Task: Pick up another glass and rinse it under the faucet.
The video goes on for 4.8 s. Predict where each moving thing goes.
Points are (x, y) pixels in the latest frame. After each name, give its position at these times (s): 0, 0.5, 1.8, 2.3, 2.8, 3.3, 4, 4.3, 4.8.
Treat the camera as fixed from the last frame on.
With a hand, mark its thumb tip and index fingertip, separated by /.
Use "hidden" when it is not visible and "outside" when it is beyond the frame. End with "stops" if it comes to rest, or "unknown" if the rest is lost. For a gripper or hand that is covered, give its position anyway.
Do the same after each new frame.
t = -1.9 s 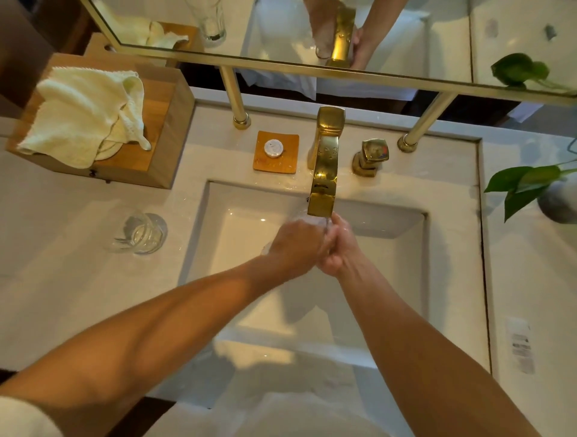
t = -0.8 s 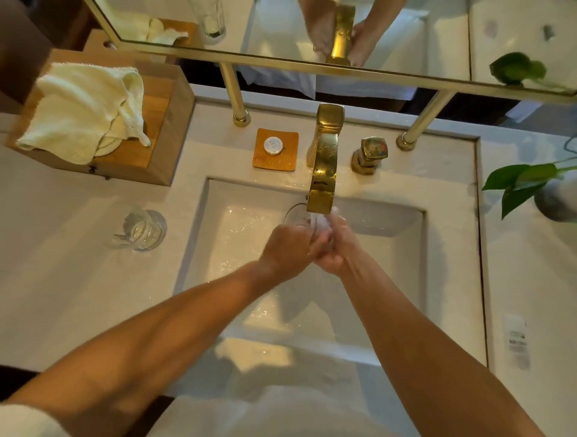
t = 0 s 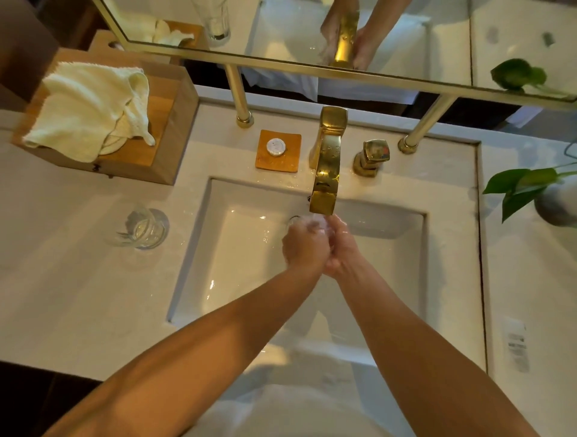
clear drinking glass: (317, 234) (324, 239) (314, 243) (322, 231) (317, 230) (314, 232) (330, 249) (318, 251) (284, 264)
left hand: (316, 220)/(318, 227) (324, 224)/(320, 233) (329, 216)/(334, 225) (338, 248)/(322, 208) (326, 245)/(318, 205) (329, 247)/(313, 209) (285, 299)/(267, 274) (278, 307)/(262, 288) (274, 310)/(258, 290)
right hand: (316, 214)/(309, 222) (323, 220)/(307, 230) (320, 216)/(325, 204) (336, 217)/(307, 224) (324, 212)/(308, 218) (320, 215)/(303, 221) (340, 234)/(310, 240) (324, 234)/(307, 239) (264, 275)/(268, 240)

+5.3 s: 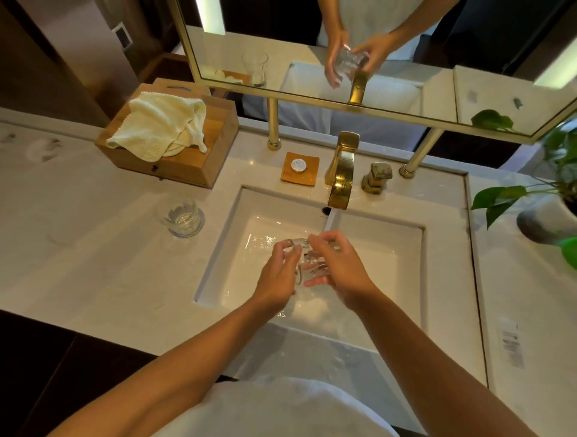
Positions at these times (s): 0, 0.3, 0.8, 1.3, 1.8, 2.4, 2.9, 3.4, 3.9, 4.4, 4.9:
clear drinking glass: (307, 260) (319, 260) (333, 241) (328, 233) (320, 234) (288, 237) (276, 258) (277, 276) (278, 272) (272, 279) (266, 269)
left hand: (294, 244)/(299, 244) (330, 245)/(319, 235) (344, 246)/(343, 225) (346, 235)/(346, 214) (337, 237)/(335, 218) (301, 221)/(312, 228) (284, 242)/(298, 253) (279, 258)/(287, 273) (283, 250)/(277, 251) (285, 265)/(275, 257) (277, 267)/(272, 250)
right hand: (309, 238)/(312, 240) (326, 248)/(302, 252) (369, 212)/(363, 216) (379, 182)/(375, 158) (370, 174)/(380, 160) (346, 261)/(349, 255) (327, 301)/(334, 304) (332, 293)/(336, 297) (319, 308)/(332, 295) (308, 332)/(324, 338) (307, 330)/(319, 310)

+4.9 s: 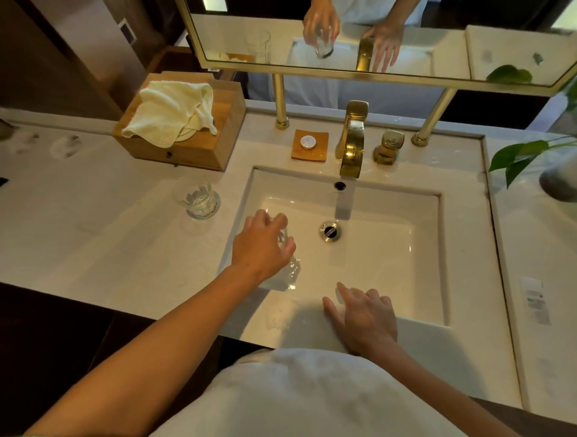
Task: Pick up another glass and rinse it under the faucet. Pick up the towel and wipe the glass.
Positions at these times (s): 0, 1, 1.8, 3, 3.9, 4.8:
clear drinking glass: (282, 243) (191, 233) (181, 236) stops
pale yellow towel: (171, 112) (171, 112) (171, 112) (155, 106) (127, 102) (233, 157)
left hand: (294, 239)/(287, 224) (204, 234)/(195, 222) (190, 227)/(182, 209) (136, 74)/(130, 62) (77, 60)/(100, 67) (181, 222)/(199, 178)
right hand: (327, 298)/(337, 281) (327, 299)/(342, 308) (226, 204)/(230, 208) (169, 92)/(179, 94) (139, 33)/(148, 51) (216, 143)/(217, 142)

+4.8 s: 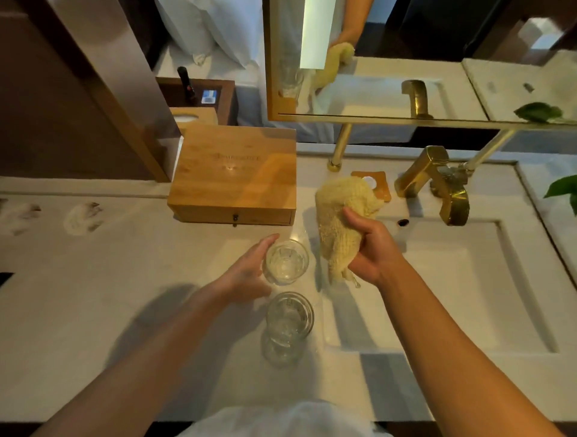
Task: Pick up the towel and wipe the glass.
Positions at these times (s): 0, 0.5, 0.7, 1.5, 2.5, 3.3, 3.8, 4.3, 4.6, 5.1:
clear drinking glass: (286, 261) (283, 234) (277, 216) (275, 251) (313, 252) (312, 260) (306, 263) (315, 253) (317, 300) (313, 274)
pale yellow towel: (343, 221) (317, 219) (311, 207) (311, 253) (347, 268) (348, 284) (342, 285) (345, 275) (337, 274) (343, 314)
left hand: (276, 296)/(276, 238) (301, 243)/(290, 213) (299, 210)/(294, 194) (288, 193)/(272, 245) (301, 305)/(315, 255) (304, 317)/(316, 252) (297, 319)/(307, 281) (318, 283)/(313, 233) (299, 351)/(322, 309) (281, 277)/(315, 243)
right hand: (337, 212)/(322, 207) (319, 201)/(294, 199) (306, 191)/(288, 187) (275, 292)/(262, 246) (313, 289)/(309, 259) (322, 286)/(314, 267) (319, 300)/(313, 282) (306, 303)/(301, 274) (356, 324)/(338, 321) (316, 316)/(297, 283)

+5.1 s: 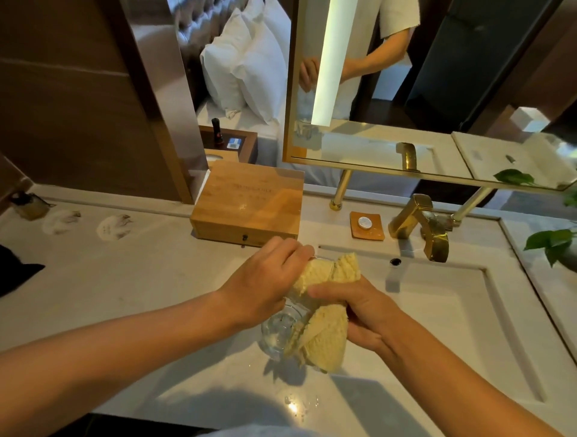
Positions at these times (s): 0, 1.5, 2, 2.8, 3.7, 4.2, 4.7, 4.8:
clear drinking glass: (307, 279) (307, 266) (303, 266) (316, 237) (287, 254) (296, 282) (290, 239) (282, 246)
pale yellow towel: (327, 308) (324, 287) (310, 294) (304, 300) (308, 260) (327, 311) (309, 257) (303, 253)
left hand: (279, 282)/(310, 251) (300, 294)/(321, 253) (307, 274)/(311, 242) (329, 267)/(319, 194) (297, 229)/(319, 244) (315, 290)/(323, 262) (283, 218)/(302, 229) (289, 225)/(309, 236)
right hand: (304, 299)/(291, 271) (311, 246)/(300, 244) (333, 234)/(295, 244) (355, 238)/(304, 238) (289, 255)/(291, 226) (280, 253)/(285, 273) (305, 217)/(295, 217) (292, 235)/(289, 226)

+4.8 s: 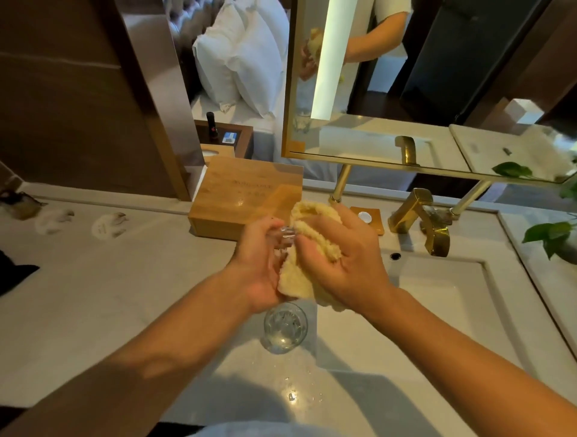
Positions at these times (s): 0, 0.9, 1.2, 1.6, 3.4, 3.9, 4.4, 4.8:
clear drinking glass: (286, 245) (306, 271) (292, 255) (280, 253) (284, 247) (278, 250) (244, 252) (242, 256)
pale yellow towel: (308, 252) (345, 306) (315, 285) (299, 261) (302, 251) (321, 266) (339, 279) (335, 274)
left hand: (292, 223)/(313, 234) (329, 280)/(339, 255) (299, 243)/(303, 237) (292, 240)/(301, 252) (295, 238)/(308, 235) (307, 245)/(293, 223) (261, 271)/(248, 229) (260, 268)/(241, 238)
right hand: (297, 234)/(293, 225) (278, 227)/(275, 249) (315, 230)/(310, 249) (292, 233)/(289, 227) (317, 205)/(307, 196) unknown

